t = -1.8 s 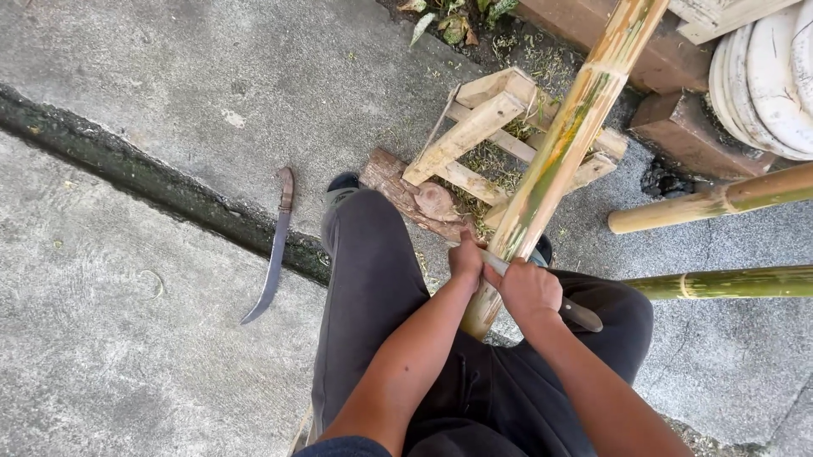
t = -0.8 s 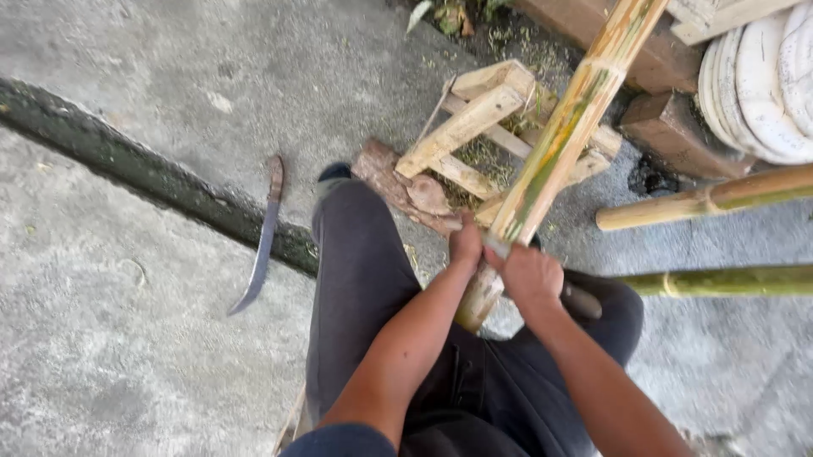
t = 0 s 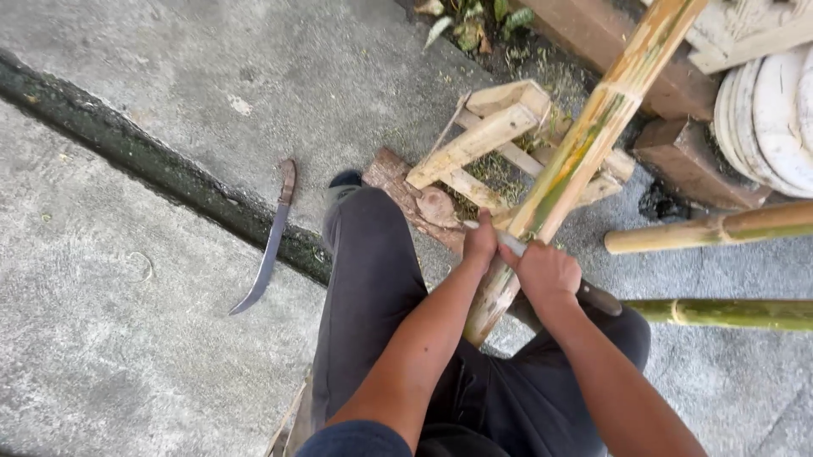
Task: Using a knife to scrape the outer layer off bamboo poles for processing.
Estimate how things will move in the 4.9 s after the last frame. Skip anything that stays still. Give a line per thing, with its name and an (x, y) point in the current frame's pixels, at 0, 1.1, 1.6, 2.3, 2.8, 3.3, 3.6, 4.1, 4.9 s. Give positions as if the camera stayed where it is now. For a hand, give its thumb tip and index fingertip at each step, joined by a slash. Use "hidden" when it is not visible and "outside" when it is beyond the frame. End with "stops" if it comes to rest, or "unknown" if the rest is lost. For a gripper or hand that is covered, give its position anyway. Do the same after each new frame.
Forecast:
knife with dark wooden handle: (540, 264) (553, 240) (573, 216) (600, 182) (612, 208) (582, 270) (536, 271) (522, 293) (543, 275)
partly scraped bamboo pole: (579, 155) (579, 155) (579, 155) (579, 155) (583, 145) (567, 170) stops
left hand: (484, 212)/(491, 233) (495, 192)/(499, 207) (509, 167)/(523, 193) (525, 128)/(549, 166) (561, 210)/(529, 202) (515, 291)/(491, 257) (453, 208)/(485, 229) (468, 223)/(489, 256) (479, 209)/(489, 247)
right hand: (500, 251)/(534, 265) (509, 227)/(549, 243) (525, 204)/(567, 219) (549, 174)/(598, 190) (583, 191)/(592, 216) (580, 258)/(556, 262) (531, 275)/(545, 293) (487, 283)/(522, 296) (497, 263)/(538, 270)

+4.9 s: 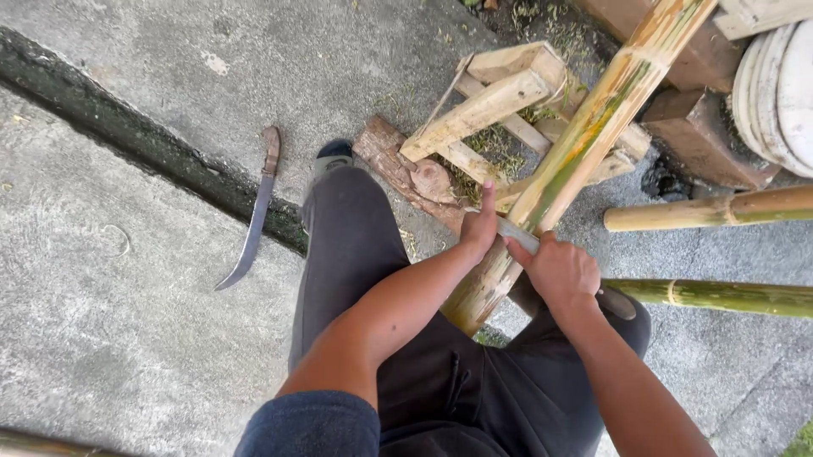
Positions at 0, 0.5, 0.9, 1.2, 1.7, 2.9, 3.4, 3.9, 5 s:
knife with dark wooden handle: (551, 258) (543, 267) (559, 244) (547, 267) (555, 244) (540, 271) (549, 243) (552, 255) (552, 238)
left hand: (486, 186)/(492, 226) (479, 193)/(496, 231) (496, 175)/(503, 213) (486, 195)/(493, 236) (495, 177)/(501, 213) (483, 198)/(494, 236) (490, 180)/(503, 216) (498, 181)/(501, 219) (499, 165)/(506, 207)
right hand: (505, 245)/(547, 253) (499, 252)/(537, 262) (514, 231)/(551, 239) (502, 253)/(538, 263) (512, 232)/(549, 244) (500, 253)/(533, 265) (507, 235)/(542, 244) (512, 238)/(546, 248) (513, 225)/(547, 234)

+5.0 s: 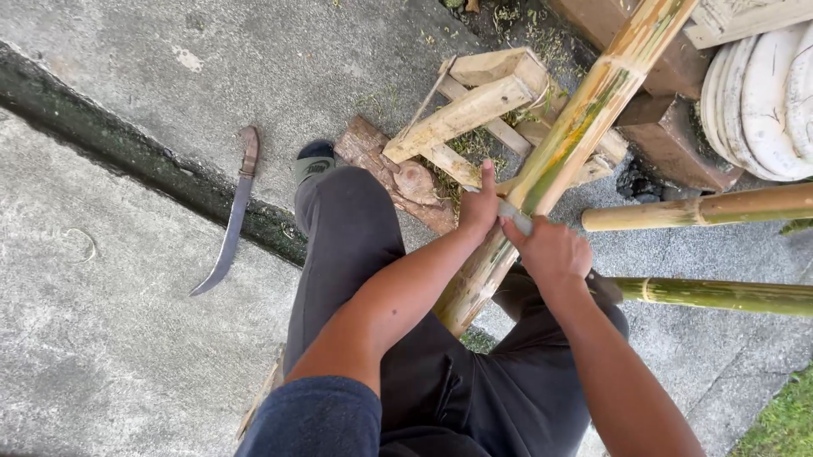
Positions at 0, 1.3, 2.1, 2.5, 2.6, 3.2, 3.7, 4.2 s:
knife with dark wooden handle: (541, 237) (563, 201) (585, 171) (570, 249) (557, 275) (544, 317) (521, 308) (521, 282)
partly scraped bamboo pole: (570, 145) (570, 145) (570, 145) (571, 181) (569, 192) (570, 221) (567, 207) (565, 199)
left hand: (488, 165)/(496, 207) (498, 125)/(504, 171) (522, 91)/(525, 143) (516, 281)/(485, 215) (488, 327)/(472, 251) (467, 364)/(459, 277) (466, 354)/(456, 270) (468, 352)/(454, 260)
right hand: (501, 225)/(536, 234) (519, 191)/(552, 198) (544, 160)/(578, 178) (558, 234)/(543, 245) (554, 259)/(534, 259) (546, 301)/(522, 296) (525, 293)/(508, 294) (528, 277)/(510, 269)

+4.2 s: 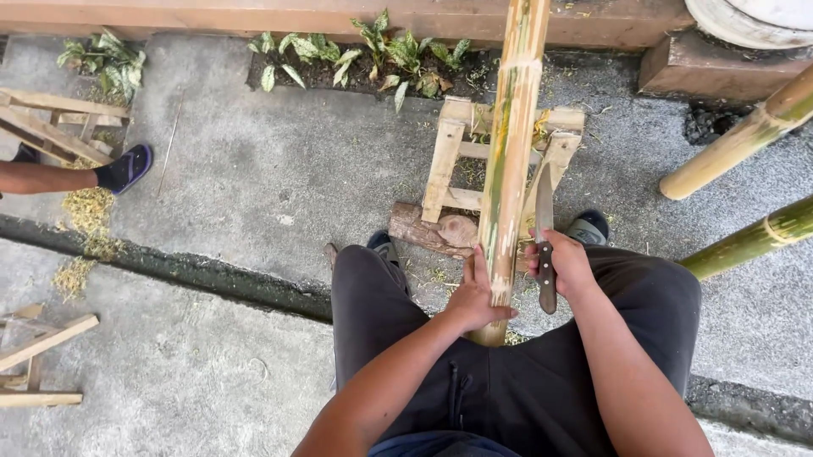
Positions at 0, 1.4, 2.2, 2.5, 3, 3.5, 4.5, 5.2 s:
knife with dark wooden handle: (545, 239) (514, 277) (530, 258) (523, 280) (526, 268) (521, 281) (526, 272) (525, 275)
left hand: (518, 317)/(470, 245) (467, 246)/(458, 230) (479, 216)/(481, 223) (476, 231)/(480, 236) (478, 227)/(481, 237) (473, 233)/(480, 241) (480, 231)/(486, 247) (482, 228)/(480, 230)
right hand: (546, 230)/(531, 233) (511, 286)/(524, 266) (494, 264)/(533, 268) (493, 277)/(530, 280) (490, 274)/(529, 278) (491, 283)/(528, 287) (491, 281)/(530, 284) (493, 281)/(534, 284)

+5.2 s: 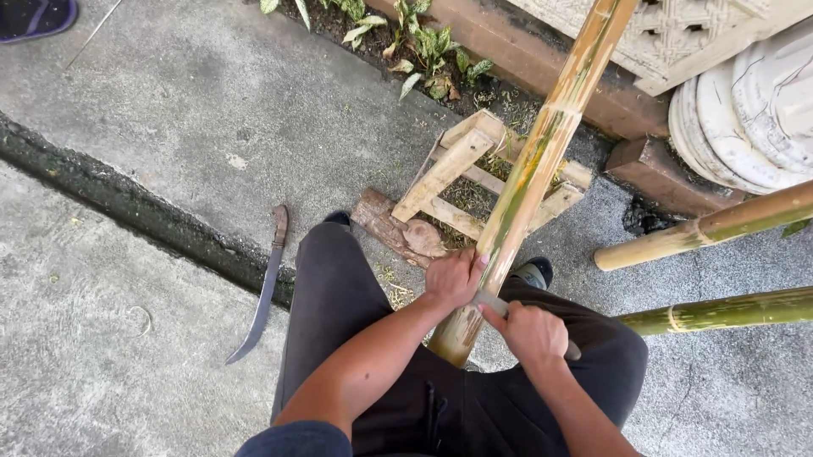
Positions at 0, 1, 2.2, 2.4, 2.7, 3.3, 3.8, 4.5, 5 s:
knife with dark wooden handle: (511, 312) (517, 298) (516, 295) (511, 313) (518, 294) (510, 322) (514, 308) stops
left hand: (484, 255)/(471, 253) (487, 247)/(469, 227) (490, 245)/(472, 221) (484, 253)/(466, 229) (490, 245)/(474, 218) (487, 261)/(473, 232) (495, 256)/(480, 228) stops

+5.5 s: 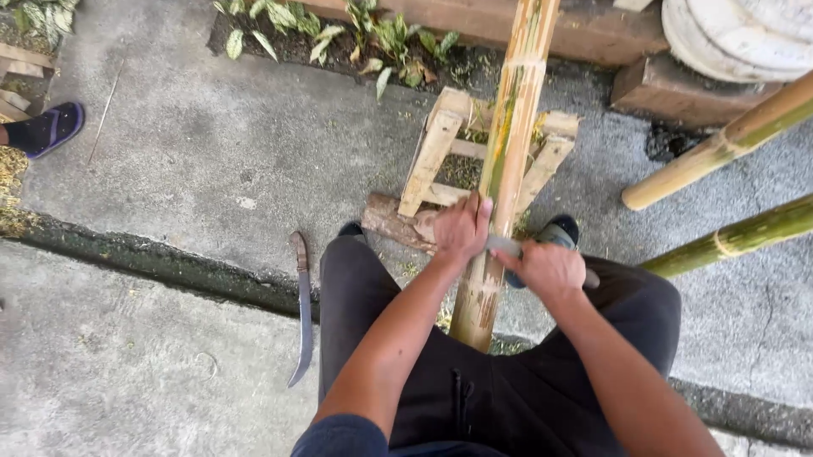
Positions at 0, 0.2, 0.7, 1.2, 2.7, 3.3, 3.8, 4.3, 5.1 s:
knife with dark wooden handle: (525, 251) (524, 262) (530, 235) (536, 189) (566, 94) (587, 193) (577, 198) (517, 260) (513, 284)
partly scraped bamboo pole: (506, 152) (506, 152) (506, 152) (506, 152) hidden (501, 167) (476, 183) (504, 171) (504, 171)
left hand: (487, 205)/(472, 193) (488, 205)/(474, 189) (490, 180)/(484, 182) (497, 133)/(494, 141) unknown
right hand: (495, 258)/(531, 264) (494, 263)/(530, 270) (500, 236)/(535, 247) (507, 191)/(542, 203) (568, 62)/(558, 105) (581, 183)/(577, 193) (570, 186)/(566, 189) (508, 255)/(531, 268) (485, 288)/(522, 296)

